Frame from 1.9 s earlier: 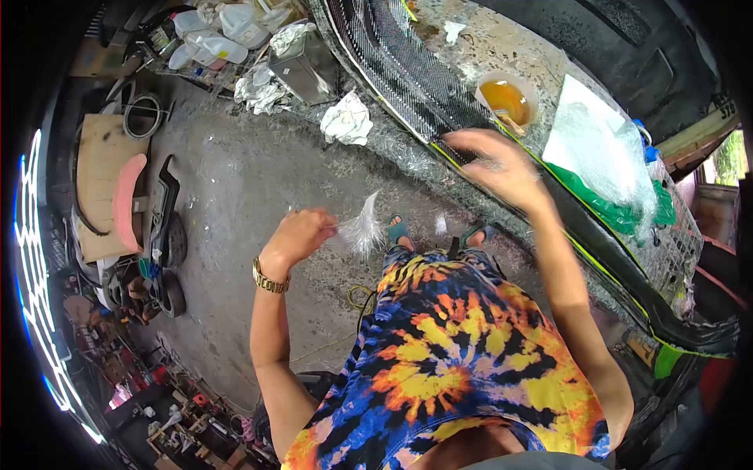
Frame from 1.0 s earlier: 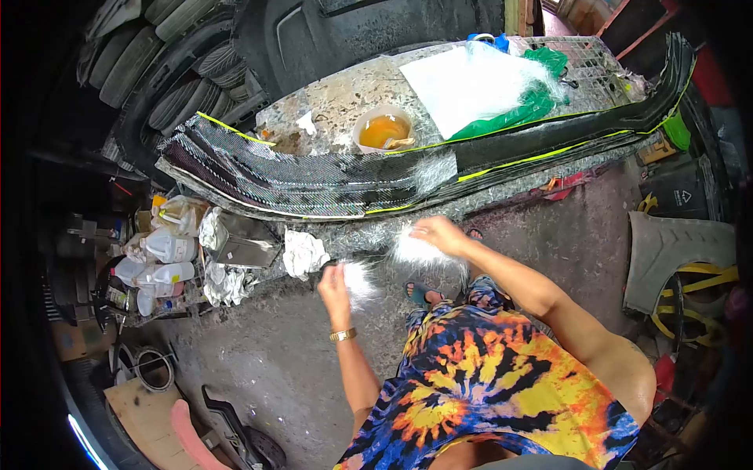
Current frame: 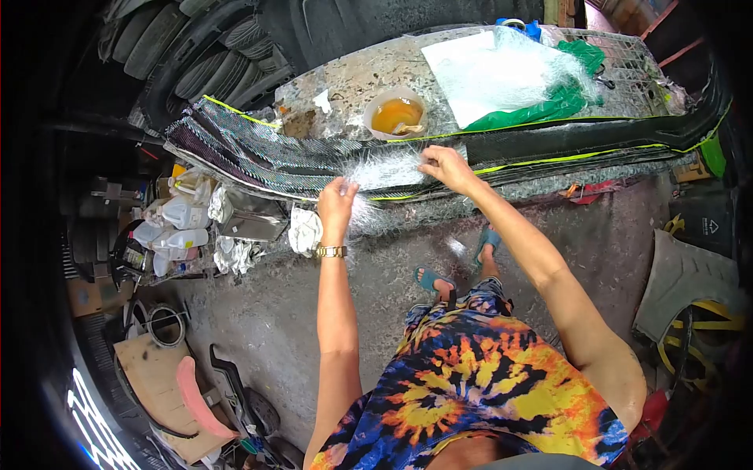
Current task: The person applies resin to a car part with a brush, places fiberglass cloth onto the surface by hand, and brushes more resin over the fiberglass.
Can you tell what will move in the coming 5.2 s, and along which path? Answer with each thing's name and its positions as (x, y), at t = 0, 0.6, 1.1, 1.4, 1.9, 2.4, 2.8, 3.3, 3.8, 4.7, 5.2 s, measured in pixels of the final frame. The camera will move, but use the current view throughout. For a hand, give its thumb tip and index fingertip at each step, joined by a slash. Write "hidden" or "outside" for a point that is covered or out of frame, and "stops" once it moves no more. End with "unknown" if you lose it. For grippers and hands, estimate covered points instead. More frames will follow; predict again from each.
wooden-handled paintbrush: (408, 128) (408, 128) (408, 128) (408, 128) (408, 128) (395, 127) (389, 118) (425, 107) (385, 189) (448, 165) (400, 107)
small white fiberglass tuft: (362, 214) (370, 215) (329, 249) (313, 335) (391, 371) (461, 394) (417, 374) (369, 348) (322, 318) (359, 341) (380, 367)
left hand: (357, 185)/(339, 181) (358, 190)/(349, 188) (311, 227)/(290, 228) (297, 332)/(302, 335) (439, 389)/(444, 387) (448, 393)/(452, 391) (452, 389)/(456, 388) (375, 361)/(379, 363) (303, 305)/(307, 307) (341, 332)/(346, 333) (367, 363)/(372, 367)
right hand: (422, 169)/(427, 163) (425, 181)/(427, 175) (423, 184)/(430, 175) (444, 114)/(435, 107) (420, 125)/(406, 126) (403, 127)/(397, 123) (391, 115)/(386, 116) (439, 97)/(432, 97) (392, 193)/(388, 187) (458, 162)/(455, 159) (394, 107)/(396, 105)

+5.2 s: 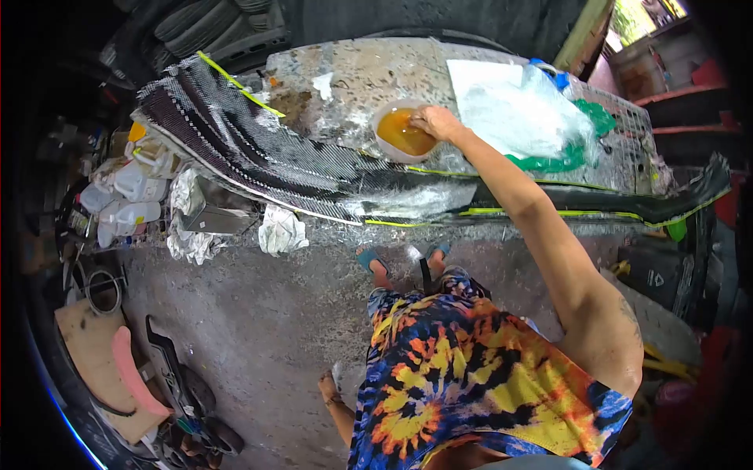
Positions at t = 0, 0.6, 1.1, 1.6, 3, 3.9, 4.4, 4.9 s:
wooden-handled paintbrush: (415, 121) (435, 212) (444, 206) (420, 217) (416, 207) (411, 174) (383, 202) (375, 203)
small white fiberglass tuft: (342, 375) (297, 324) (306, 344) (321, 351) (334, 356) (333, 363) (321, 358) (334, 366)
left hand: (330, 370)/(334, 374) (281, 314)/(286, 316) (295, 334)/(300, 338) (309, 342)/(313, 344) (320, 351)/(324, 354) (321, 357)/(326, 359) (305, 350)/(310, 351) (322, 361)/(328, 362)
right hand: (413, 122)/(414, 119) (453, 208)/(446, 207) (458, 202)/(454, 204) (428, 227)/(426, 216) (432, 216)/(427, 208) (435, 184)/(427, 172) (401, 215)/(394, 204) (393, 216)/(385, 206)

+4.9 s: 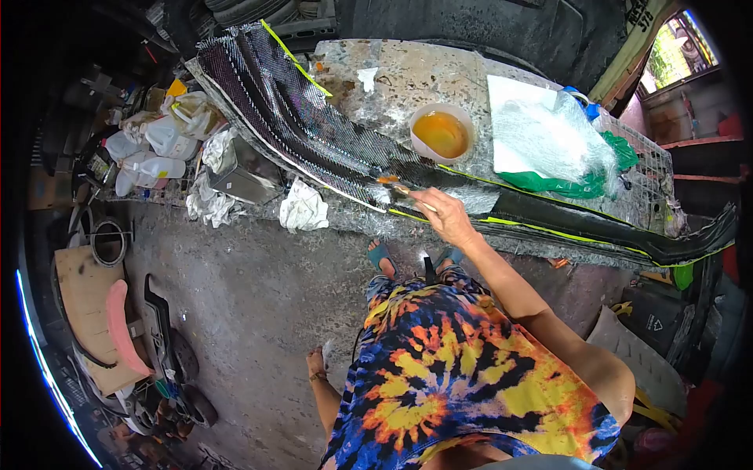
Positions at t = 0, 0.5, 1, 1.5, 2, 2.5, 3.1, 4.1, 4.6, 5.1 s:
wooden-handled paintbrush: (405, 190) (442, 196) (459, 127) (479, 208) (428, 205) (460, 217) (392, 206) (462, 125) (484, 213) (462, 206)
small white fiberglass tuft: (328, 352) (324, 344) (327, 358) (310, 318) (329, 333) (382, 367) (388, 362) (370, 380) (289, 289) (284, 286)
left hand: (317, 345)/(323, 347) (312, 336)/(317, 339) (318, 348)/(323, 351) (301, 304)/(305, 311) (314, 324)/(317, 326) (373, 365)/(376, 370) (377, 361)/(381, 362) (348, 359)/(353, 363) (284, 271)/(287, 278) (282, 270)/(283, 276)
right hand: (419, 206)/(413, 195) (454, 207)/(449, 198) (456, 128)/(454, 126) (489, 217)/(484, 211) (445, 216)/(440, 208) (474, 224)/(468, 217) (389, 204)/(396, 199) (469, 123)/(468, 120) (490, 224)/(490, 218) (449, 224)/(456, 216)

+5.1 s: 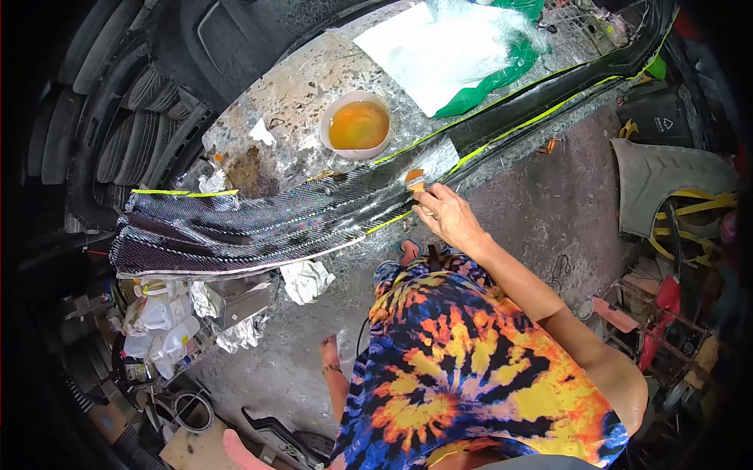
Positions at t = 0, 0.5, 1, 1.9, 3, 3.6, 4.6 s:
wooden-handled paintbrush: (418, 186) (381, 200) (388, 190) (419, 187) (456, 156) (456, 170) (347, 119)
small white fiberglass tuft: (342, 344) (348, 345) (355, 343) (355, 336) (469, 336) (465, 334) (444, 363)
left hand: (331, 334)/(335, 338) (334, 337)/(338, 341) (341, 336)/(344, 340) (338, 334)/(343, 337) (455, 341)/(460, 343) (450, 340)/(452, 338) (429, 358)/(434, 360)
right hand: (420, 210)/(420, 199) (375, 216)/(382, 206) (405, 170)/(400, 179) (436, 178)/(429, 178) (470, 153)/(463, 150) (470, 167)/(461, 164) (352, 119)/(345, 118)

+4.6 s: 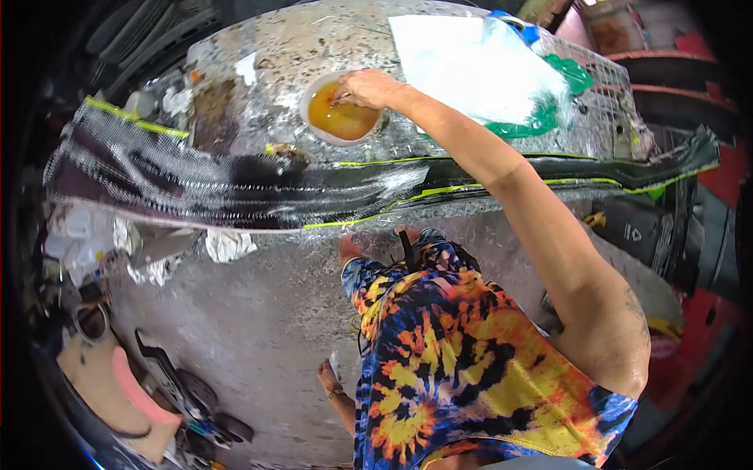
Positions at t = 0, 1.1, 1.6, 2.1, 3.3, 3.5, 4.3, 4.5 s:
wooden-handled paintbrush: (339, 98) (441, 186) (367, 88) (350, 105) (436, 196) (456, 187) (451, 191) (473, 194)
small white fiberglass tuft: (335, 364) (285, 348) (276, 335) (288, 349) (235, 307) stops
left hand: (323, 354)/(327, 357) (274, 340)/(280, 346) (261, 328)/(265, 330) (276, 333)/(281, 336) (227, 292)/(229, 295) stops
right hand: (343, 100)/(337, 96) (454, 193)/(451, 187) (364, 90)/(361, 85) (355, 106)/(353, 104) (438, 209)/(439, 201) (461, 195)/(460, 189) (455, 198)/(453, 193) (475, 202)/(472, 197)

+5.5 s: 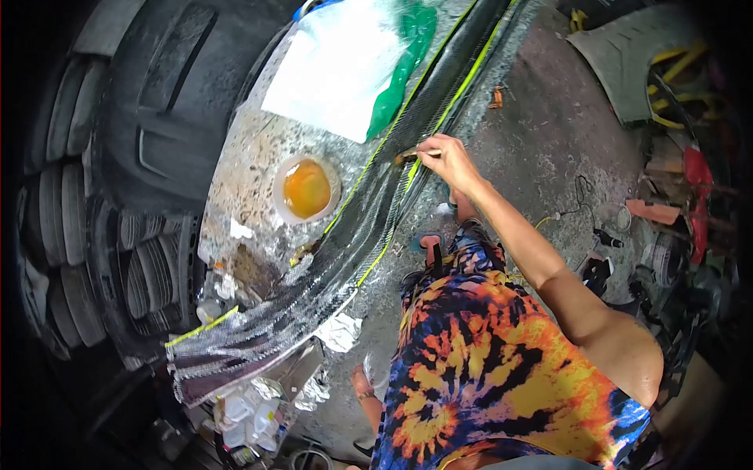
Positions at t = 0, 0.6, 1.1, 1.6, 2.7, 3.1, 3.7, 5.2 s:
wooden-handled paintbrush: (415, 154) (369, 240) (399, 176) (392, 185) (417, 150) (353, 231) (333, 269) (366, 247)
small white fiberglass tuft: (371, 369) (384, 367) (376, 370) (364, 369) (372, 367) (369, 364) (403, 358) (505, 310)
left hand: (361, 362)/(366, 363) (368, 363)/(373, 364) (365, 363)/(372, 365) (359, 365)/(367, 367) (359, 362)/(366, 363) (357, 361)/(364, 362) (387, 359)/(391, 359) (498, 319)/(503, 317)
right hand: (421, 154)/(421, 149) (374, 259)/(375, 249) (406, 171)/(405, 173) (395, 205)/(397, 194) (430, 162)/(425, 156) (370, 256)/(366, 234) (358, 270)/(345, 266) (391, 226)/(378, 239)

